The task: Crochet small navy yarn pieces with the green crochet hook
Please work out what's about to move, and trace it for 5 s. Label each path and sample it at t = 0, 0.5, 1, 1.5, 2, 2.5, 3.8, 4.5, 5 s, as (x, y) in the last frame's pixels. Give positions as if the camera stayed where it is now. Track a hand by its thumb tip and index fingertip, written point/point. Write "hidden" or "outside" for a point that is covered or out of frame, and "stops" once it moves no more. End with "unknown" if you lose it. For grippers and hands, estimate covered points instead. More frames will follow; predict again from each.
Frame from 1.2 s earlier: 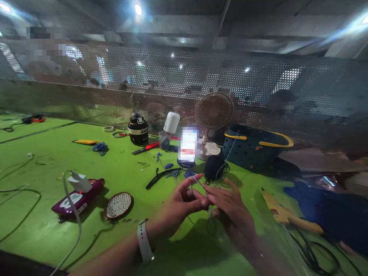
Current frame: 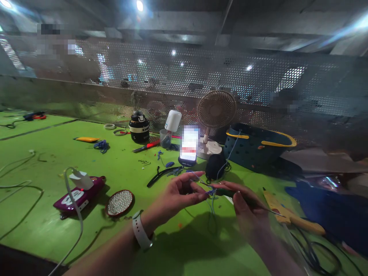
green crochet hook: (231, 194) (230, 198) (231, 197) (231, 198) (219, 203) (231, 205) (231, 211) (231, 208) (221, 205)
small blue crocheted yarn piece: (211, 194) (208, 198) (207, 197) (206, 197) (205, 195) (202, 195) (207, 197) (203, 193) (205, 194)
left hand: (208, 198)/(205, 174) (202, 199)/(206, 178) (200, 199)/(206, 176) (200, 199)/(205, 176) (206, 196)/(204, 174) (197, 196)/(206, 179) (210, 197)/(205, 177) (204, 188)/(204, 176) (209, 193)/(198, 168)
right hand: (233, 195)/(225, 185) (230, 192)/(222, 191) (235, 192)/(225, 192) (233, 191)/(224, 192) (210, 207)/(202, 198) (225, 204)/(214, 199) (215, 204)/(207, 196) (216, 204)/(207, 194) (210, 202)/(204, 193)

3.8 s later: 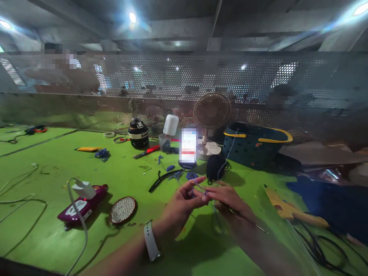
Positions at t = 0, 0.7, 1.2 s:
green crochet hook: (231, 210) (231, 207) (221, 205)
left hand: (210, 197)/(205, 178) (204, 189)/(204, 177) (209, 193)/(198, 170)

